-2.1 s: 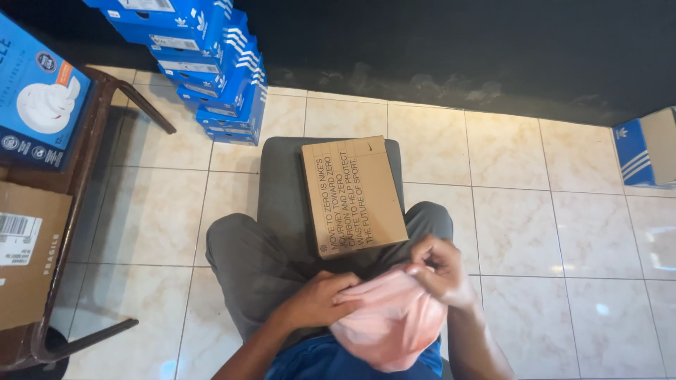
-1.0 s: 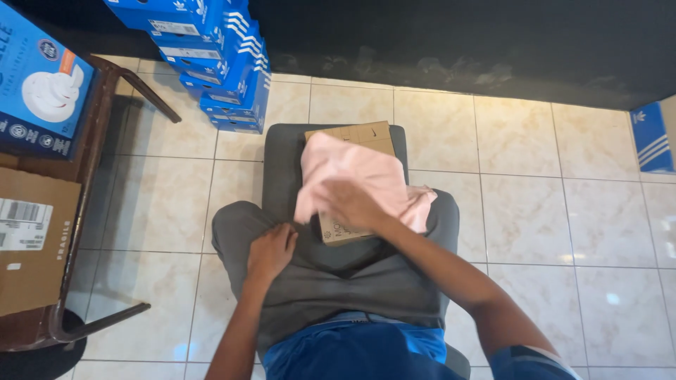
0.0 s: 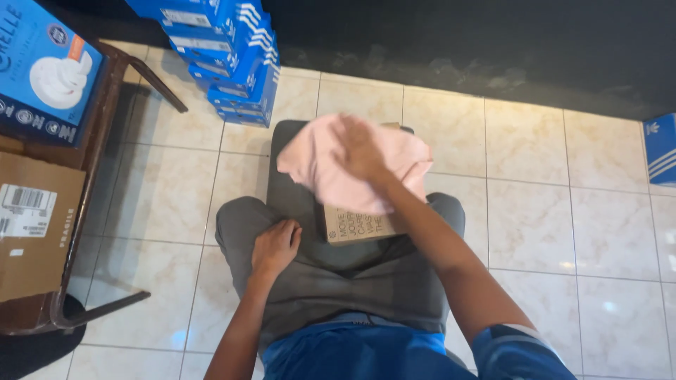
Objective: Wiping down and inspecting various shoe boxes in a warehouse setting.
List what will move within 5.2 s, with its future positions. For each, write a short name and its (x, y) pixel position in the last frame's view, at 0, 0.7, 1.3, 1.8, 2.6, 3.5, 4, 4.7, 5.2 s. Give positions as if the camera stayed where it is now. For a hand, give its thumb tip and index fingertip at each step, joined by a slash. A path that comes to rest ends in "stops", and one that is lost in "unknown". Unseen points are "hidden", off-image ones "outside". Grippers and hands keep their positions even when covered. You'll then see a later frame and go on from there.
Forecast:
brown Nike shoe box: (361, 185) (361, 185) (349, 202) (349, 196) (355, 204) (350, 197) stops
pink cloth: (354, 164) (359, 187) (384, 181) (389, 188) (365, 223) (421, 213) (390, 169) (357, 197) (306, 174)
left hand: (300, 232)/(296, 232) (308, 247)/(303, 252) (310, 213)/(302, 206) (306, 200)/(291, 181) (294, 196)/(295, 182) (285, 194)/(292, 184) (283, 209)/(292, 196) stops
right hand: (334, 157)/(332, 128) (321, 180)/(317, 150) (409, 194)/(413, 191) (404, 138)/(396, 142) (345, 246)/(350, 241) (397, 194)/(404, 158) (335, 183)/(332, 158) (357, 204)/(359, 192) (295, 201)/(294, 168)

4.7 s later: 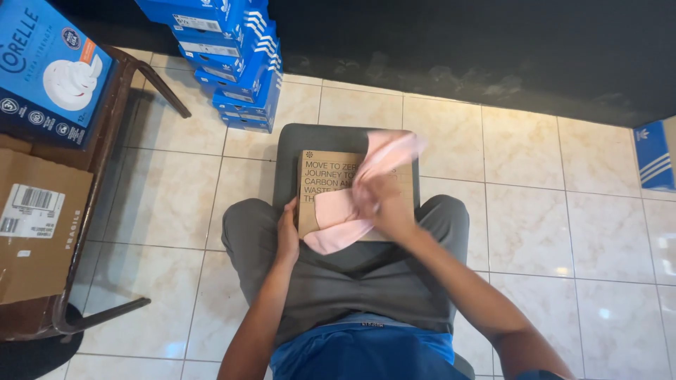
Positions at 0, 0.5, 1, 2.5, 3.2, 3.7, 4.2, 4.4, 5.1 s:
brown Nike shoe box: (356, 196) (352, 196) (350, 190) (344, 208) (347, 205) (344, 208) (341, 206) (346, 208) (346, 212)
pink cloth: (361, 193) (310, 171) (373, 190) (378, 237) (313, 185) (354, 233) (334, 169) (362, 197) (369, 186)
left hand: (288, 205)/(299, 195) (285, 207)/(296, 200) (318, 265)/(306, 247) (306, 192)/(296, 175) (307, 196)/(312, 187) (293, 196)/(298, 189) (290, 196)/(295, 194) (298, 197)/(299, 192) (306, 201)/(302, 195)
right hand: (361, 200)/(363, 189) (299, 199)/(299, 166) (360, 219)/(365, 190) (378, 243)/(394, 259) (298, 206)/(295, 180) (337, 250)/(340, 223) (319, 182)/(326, 159) (358, 201)/(372, 181) (372, 186)/(382, 186)

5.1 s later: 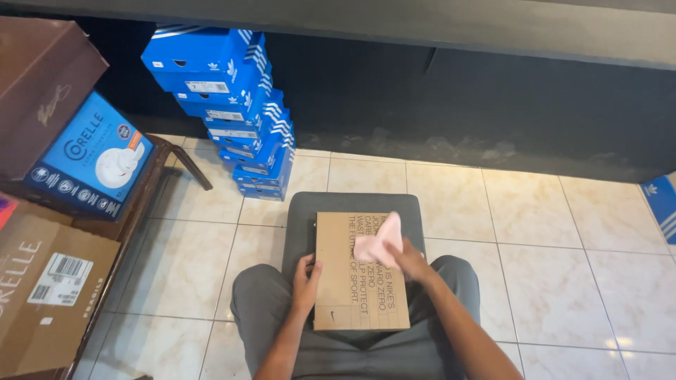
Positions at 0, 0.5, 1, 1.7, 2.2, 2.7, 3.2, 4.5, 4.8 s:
brown Nike shoe box: (360, 269) (362, 271) (358, 257) (351, 258) (356, 270) (366, 257) (367, 263) (361, 252) (357, 252)
pink cloth: (380, 242) (380, 309) (336, 254) (395, 232) (312, 255) (332, 283) (334, 247) (361, 320) (378, 237)
left hand: (320, 261)/(316, 256) (318, 265)/(317, 259) (312, 271)/(312, 257) (308, 278)/(285, 256) (312, 289)/(278, 267) (287, 266)/(286, 246) (307, 241)/(313, 232) (313, 247)/(319, 241) (313, 268)/(312, 262)
right hand: (382, 242)/(393, 240) (357, 334)/(351, 303) (316, 259)/(310, 236) (388, 211)/(390, 219) (302, 257)/(310, 256) (337, 321)/(332, 298) (335, 286)/(330, 268) (379, 324)/(370, 296) (390, 238)/(404, 224)

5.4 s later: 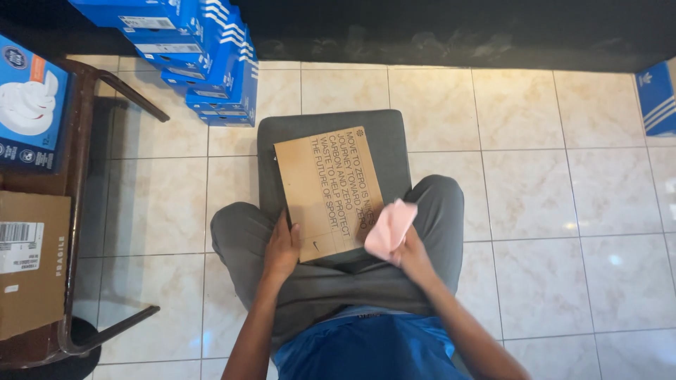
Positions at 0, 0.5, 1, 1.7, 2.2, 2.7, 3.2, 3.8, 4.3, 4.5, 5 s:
brown Nike shoe box: (331, 193) (333, 177) (329, 197) (327, 197) (336, 199) (325, 199) (332, 199) (329, 199) (332, 202) stops
pink cloth: (390, 229) (382, 155) (362, 221) (353, 166) (313, 221) (360, 188) (282, 209) (359, 224) (321, 208) (362, 227) (303, 161)
left hand: (297, 227)/(286, 211) (330, 230)/(328, 213) (262, 206)/(264, 194) (262, 212)/(258, 194) (262, 210)/(265, 193) (254, 209)/(258, 192) (243, 210)/(260, 197) (253, 210)/(265, 193) (258, 211)/(265, 194) (259, 211)/(264, 195) (268, 210)/(267, 196)
right hand: (388, 236)/(392, 216) (381, 136)/(399, 129) (363, 226)/(363, 211) (331, 175)/(333, 151) (288, 242)/(285, 229) (335, 200)/(333, 173) (269, 225)/(264, 211) (337, 239)/(329, 219) (298, 210)/(301, 200) (346, 236)/(341, 218) (284, 168)/(280, 144)

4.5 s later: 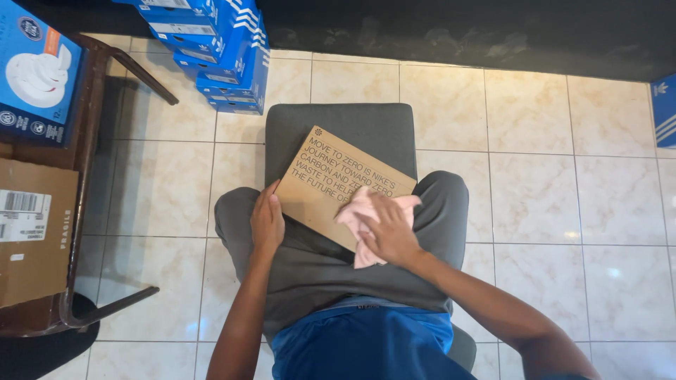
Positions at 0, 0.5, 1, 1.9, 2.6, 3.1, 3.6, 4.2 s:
brown Nike shoe box: (345, 193) (347, 195) (344, 215) (348, 220) (341, 236) (341, 236) (341, 236) (340, 197)
pink cloth: (374, 222) (320, 150) (397, 211) (314, 160) (395, 200) (388, 225) (345, 250) (402, 197)
left hand: (272, 195)/(278, 180) (282, 196)/(281, 182) (279, 203)/(280, 187) (291, 212)/(277, 189) (327, 362)/(363, 353) unknown
right hand: (357, 229)/(354, 210) (301, 154)/(299, 131) (392, 188)/(395, 191) (276, 197)/(281, 194) (367, 204)/(374, 199) (356, 229)/(361, 202) (331, 286)/(317, 264) (381, 172)/(397, 158)

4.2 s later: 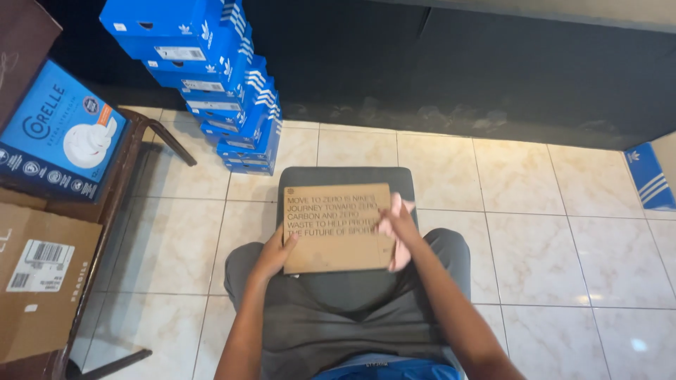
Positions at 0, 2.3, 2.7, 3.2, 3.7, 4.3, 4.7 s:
brown Nike shoe box: (339, 228) (298, 236) (296, 242) (274, 261) (281, 264) (274, 265) (271, 258)
pink cloth: (396, 230) (269, 202) (260, 230) (284, 198) (274, 264) (256, 292) (304, 258)
left hand: (301, 230)/(290, 218) (209, 302)/(203, 276) (228, 290)/(218, 262) (226, 297)/(219, 268) (240, 285)/(234, 256) (222, 297)/(218, 269) (215, 304)/(208, 276)
right hand: (374, 207)/(388, 194) (266, 227)/(258, 199) (246, 254)/(251, 245) (289, 214)/(277, 201) (272, 297)/(261, 286) (252, 327)/(237, 317) (298, 250)/(291, 240)

